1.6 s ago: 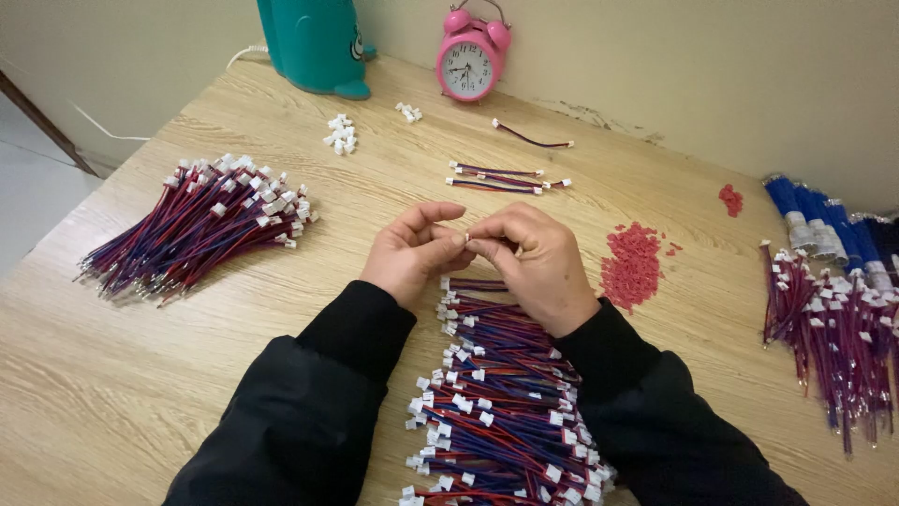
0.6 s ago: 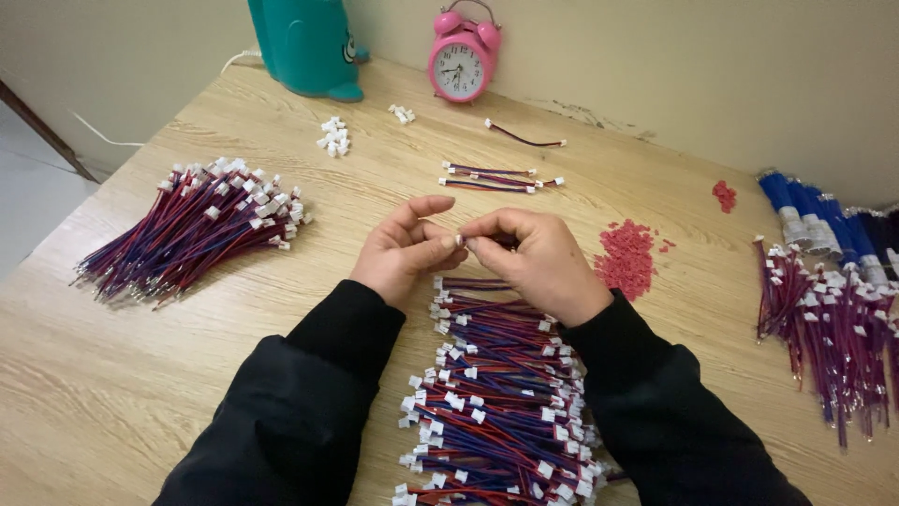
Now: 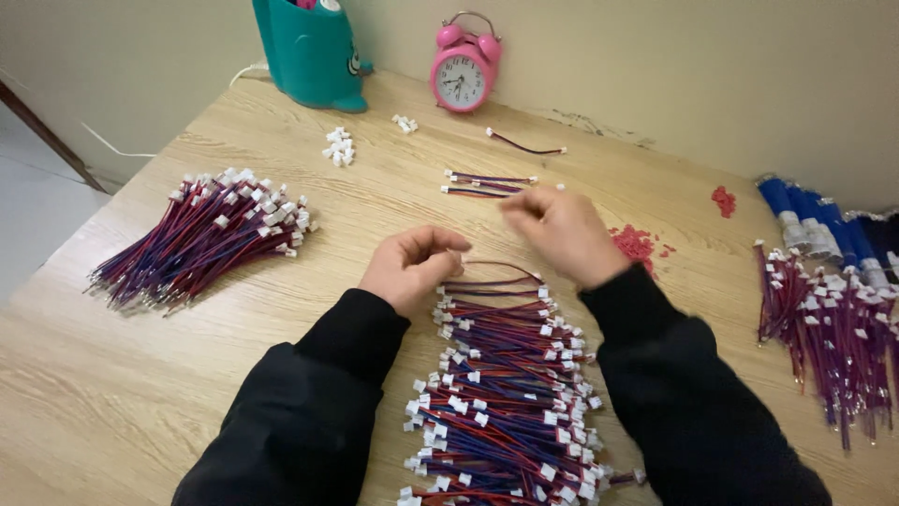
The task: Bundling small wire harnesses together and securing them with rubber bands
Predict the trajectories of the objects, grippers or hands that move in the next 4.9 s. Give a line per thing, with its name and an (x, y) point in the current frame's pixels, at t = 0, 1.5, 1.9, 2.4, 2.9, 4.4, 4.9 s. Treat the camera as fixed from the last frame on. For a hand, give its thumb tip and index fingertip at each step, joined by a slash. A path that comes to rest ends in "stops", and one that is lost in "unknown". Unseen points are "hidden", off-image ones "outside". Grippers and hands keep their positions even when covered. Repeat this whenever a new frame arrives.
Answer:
red and blue wire harness with white connectors: (501, 264) (489, 282) stops
red and blue wire harness with white connectors: (483, 193) (487, 242) (487, 241) (483, 236) (501, 228) (500, 250) (505, 248)
left hand: (458, 260)/(467, 244) (440, 227)/(441, 227) (442, 228)/(443, 226) (447, 232)/(443, 227) (450, 237)/(447, 225) (458, 249)/(443, 212) (466, 246)/(459, 211)
right hand: (510, 219)/(501, 209) (572, 286)/(581, 286) (611, 251)/(609, 244) (487, 228)/(485, 222) (476, 245)/(474, 225) (456, 251)/(457, 244) (472, 246)/(464, 234)

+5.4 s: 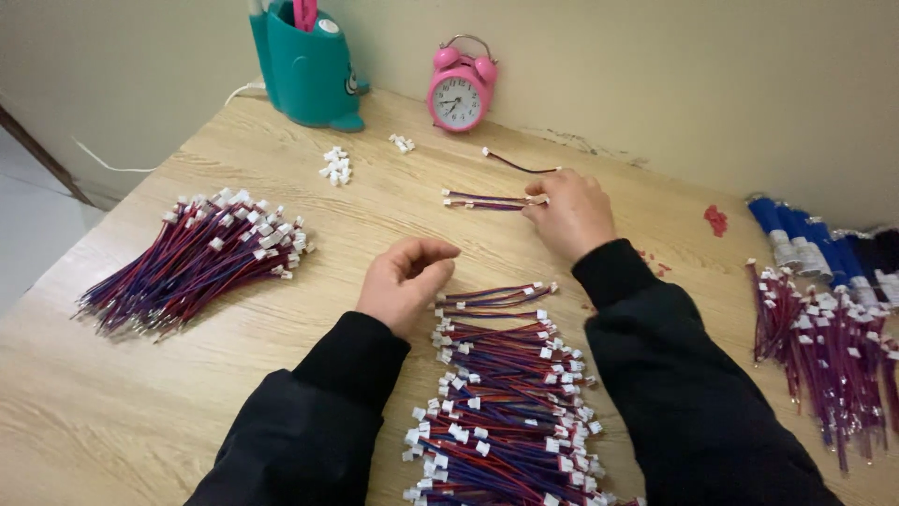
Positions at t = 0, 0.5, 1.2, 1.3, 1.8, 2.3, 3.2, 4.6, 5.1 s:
red and blue wire harness with white connectors: (489, 205) (488, 208) (474, 226) (481, 240) (486, 224) (484, 234) (489, 235) (509, 270) (509, 269)
red and blue wire harness with white connectors: (508, 208) (506, 213) (493, 238) (491, 266) (491, 266) (491, 266) hidden hidden hidden
left hand: (451, 268)/(455, 250) (441, 261)/(445, 238) (424, 229)/(411, 214) (430, 232)/(434, 227) (452, 252)/(447, 235) (443, 251)/(441, 233) (443, 248)/(439, 227) (471, 262)/(458, 231) (469, 261)/(458, 231)
right hand: (527, 209)/(529, 192) (530, 212)/(534, 187) (525, 229)/(520, 206) (524, 244)/(524, 224) (585, 301)/(588, 291) (575, 288)/(584, 287) (478, 260)/(481, 243) (470, 268)/(468, 262) (468, 271)/(463, 258)

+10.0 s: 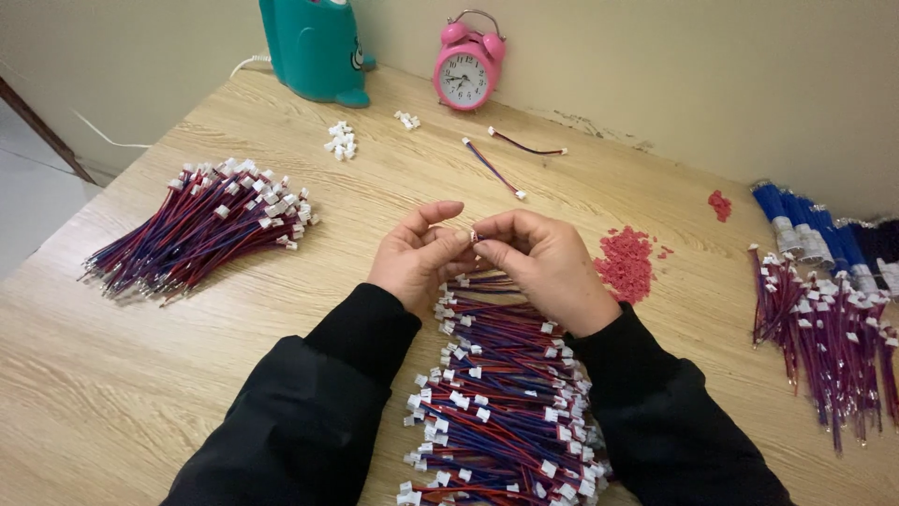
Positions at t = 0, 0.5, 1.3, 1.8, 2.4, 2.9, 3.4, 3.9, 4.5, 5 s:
red and blue wire harness with white connectors: (511, 246) (513, 249) (503, 262) (494, 278) (496, 257) stops
red and blue wire harness with white connectors: hidden hidden hidden (489, 260) (492, 232) (505, 233) (506, 243) stops
left hand: (465, 236)/(458, 209) (468, 236)/(461, 208) (471, 237)/(463, 203) (464, 250)/(469, 235) (461, 242)/(458, 220) (464, 242)/(464, 225) (463, 250)/(468, 238) stops
right hand: (476, 245)/(473, 225) (479, 235)/(475, 226) (486, 237)/(476, 222) (508, 254)/(510, 242) (525, 235)/(527, 232) (604, 261)/(607, 254) (591, 262)/(595, 255) (593, 271)/(592, 266) (587, 271)/(588, 266) (595, 260)/(593, 259)

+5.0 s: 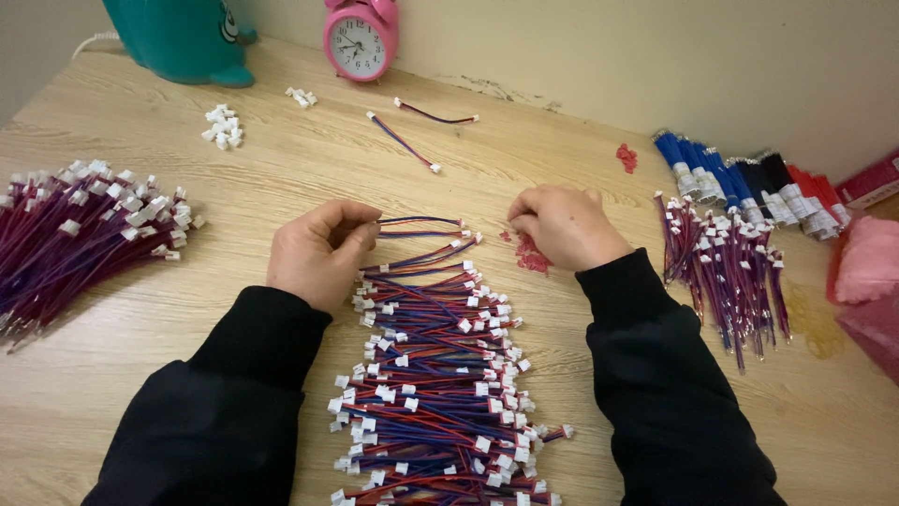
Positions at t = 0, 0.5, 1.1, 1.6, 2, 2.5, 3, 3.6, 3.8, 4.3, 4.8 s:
red and blue wire harness with white connectors: (420, 218) (420, 219) (411, 212) (411, 202) (419, 204) (423, 215) stops
left hand: (373, 229)/(375, 214) (372, 229)/(374, 214) (372, 222)/(366, 201) (371, 209)/(371, 193) (375, 212)/(365, 188) (387, 221)/(373, 189) stops
right hand: (513, 225)/(512, 224) (517, 231)/(515, 228) (499, 218)/(507, 214) (397, 216)/(389, 190) (386, 213)/(380, 198) (374, 228)/(376, 216) (372, 225)/(377, 215) (379, 217)/(377, 218) (375, 218)/(372, 221) (374, 227)/(376, 223) (373, 228)/(376, 222)

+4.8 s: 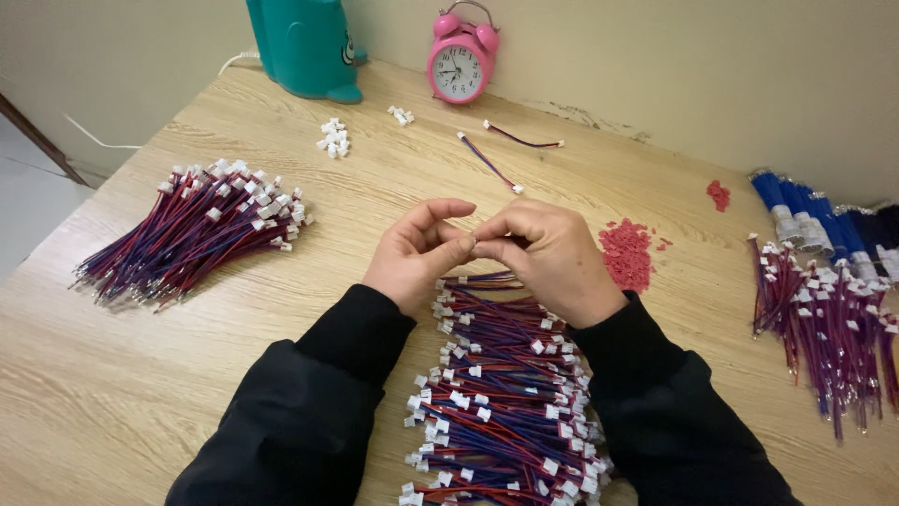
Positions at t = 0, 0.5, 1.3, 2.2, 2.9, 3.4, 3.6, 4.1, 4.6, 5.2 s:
red and blue wire harness with white connectors: (489, 163) (489, 163) (479, 180) (491, 221) (489, 223) (490, 215) (492, 218) (506, 228) (512, 231) (508, 239)
left hand: (475, 241)/(468, 207) (479, 245)/(475, 204) (454, 238)/(456, 214) (438, 217)/(439, 208) (438, 215)/(438, 208) (436, 214)/(444, 206) (442, 216)/(448, 206) (459, 227)/(457, 213) stops
right hand: (469, 246)/(473, 240) (490, 247)/(476, 232) (498, 195)/(509, 195) (599, 267)/(600, 260) (591, 258)/(592, 254) (579, 228)/(585, 222) (519, 233)/(512, 209) (481, 231)/(476, 221) (471, 233)/(480, 215) (465, 236)/(464, 234)

